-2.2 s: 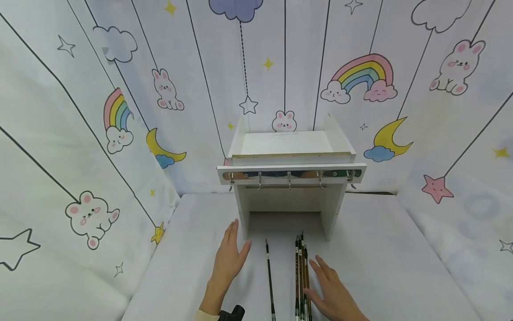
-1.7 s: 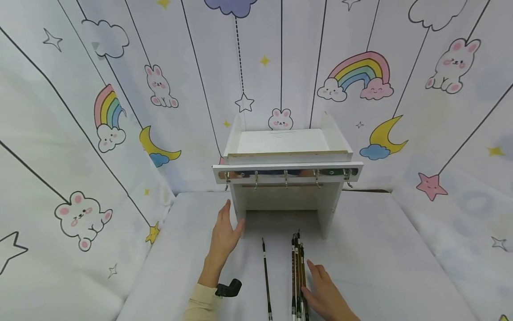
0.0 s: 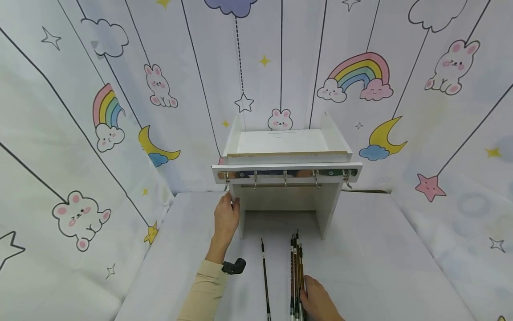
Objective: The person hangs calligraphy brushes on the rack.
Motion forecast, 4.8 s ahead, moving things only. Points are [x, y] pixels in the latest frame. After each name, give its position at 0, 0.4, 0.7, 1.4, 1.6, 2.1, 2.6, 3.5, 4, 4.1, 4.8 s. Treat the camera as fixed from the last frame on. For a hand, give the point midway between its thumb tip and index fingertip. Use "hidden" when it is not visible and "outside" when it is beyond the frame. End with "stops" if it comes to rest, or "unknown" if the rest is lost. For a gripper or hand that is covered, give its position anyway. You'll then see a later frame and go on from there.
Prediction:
brown calligraphy brush: [302, 285] [302, 286] [304, 285] [304, 284] [304, 285] [306, 282] [308, 277] [315, 264] [325, 250] [327, 249] [339, 241]
right hand: [305, 286] [306, 288] [306, 290] [306, 291] [306, 291] [308, 289] [310, 280] [317, 264] [329, 255] [330, 254] [343, 245]

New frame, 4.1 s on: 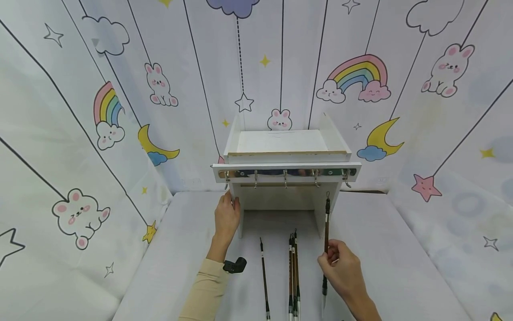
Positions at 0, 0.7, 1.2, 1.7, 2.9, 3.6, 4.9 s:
brown calligraphy brush: [326, 247] [338, 240] [342, 238] [341, 237] [339, 229] [338, 221] [338, 218]
right hand: [329, 252] [342, 243] [344, 242] [344, 240] [341, 234] [340, 227] [341, 230]

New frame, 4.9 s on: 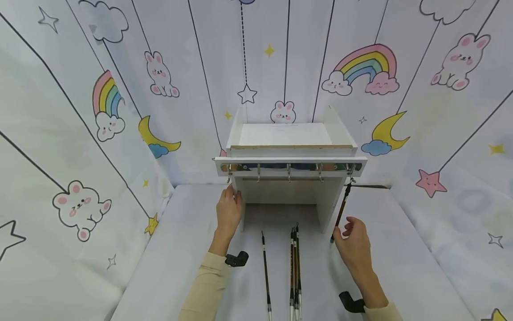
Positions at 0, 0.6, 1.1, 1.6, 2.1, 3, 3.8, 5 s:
reddish-brown calligraphy brush: [299, 264] [299, 264] [299, 264] [299, 264] [299, 264] [299, 265] [300, 264] [304, 254]
right hand: [344, 226] [330, 243] [318, 256] [309, 266] [304, 271] [302, 274] [302, 275] [307, 266]

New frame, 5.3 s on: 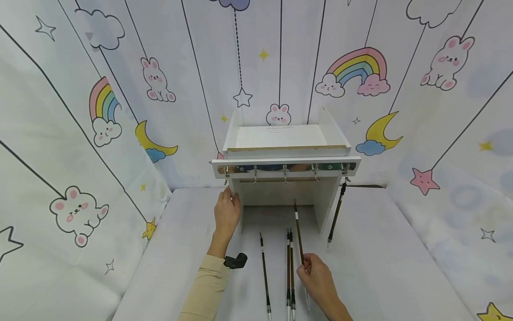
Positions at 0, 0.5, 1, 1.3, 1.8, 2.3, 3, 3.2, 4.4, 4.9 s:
reddish-brown calligraphy brush: [301, 251] [303, 246] [307, 241] [311, 238] [316, 232] [315, 230] [316, 228] [315, 228] [311, 218] [311, 214]
right hand: [305, 265] [305, 264] [309, 260] [312, 256] [317, 252] [317, 249] [317, 247] [316, 247] [311, 234] [311, 229]

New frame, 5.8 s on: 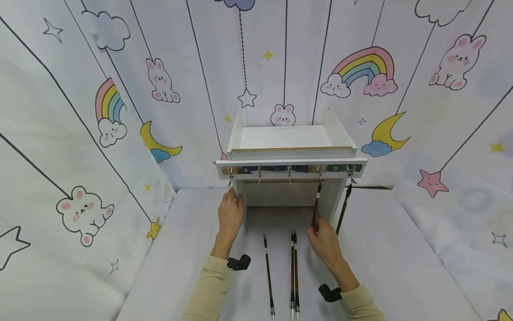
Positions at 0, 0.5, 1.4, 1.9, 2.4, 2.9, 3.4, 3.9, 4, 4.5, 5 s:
right hand: [314, 227] [315, 225] [307, 253] [304, 266] [301, 275] stops

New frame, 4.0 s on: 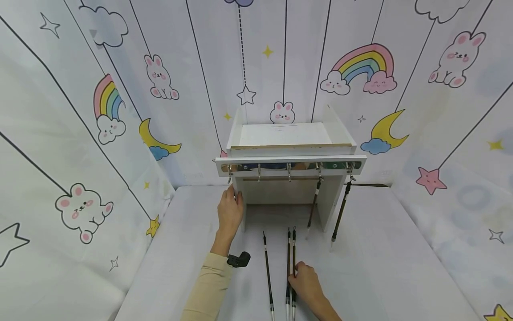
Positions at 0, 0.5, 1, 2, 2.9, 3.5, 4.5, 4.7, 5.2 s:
brown calligraphy brush: [294, 271] [293, 271] [295, 270] [294, 253] [292, 244] [293, 239] [295, 236] [295, 235] [293, 229]
right hand: [295, 276] [294, 275] [297, 273] [296, 257] [294, 252] [296, 249] [297, 244] [297, 243] [295, 239]

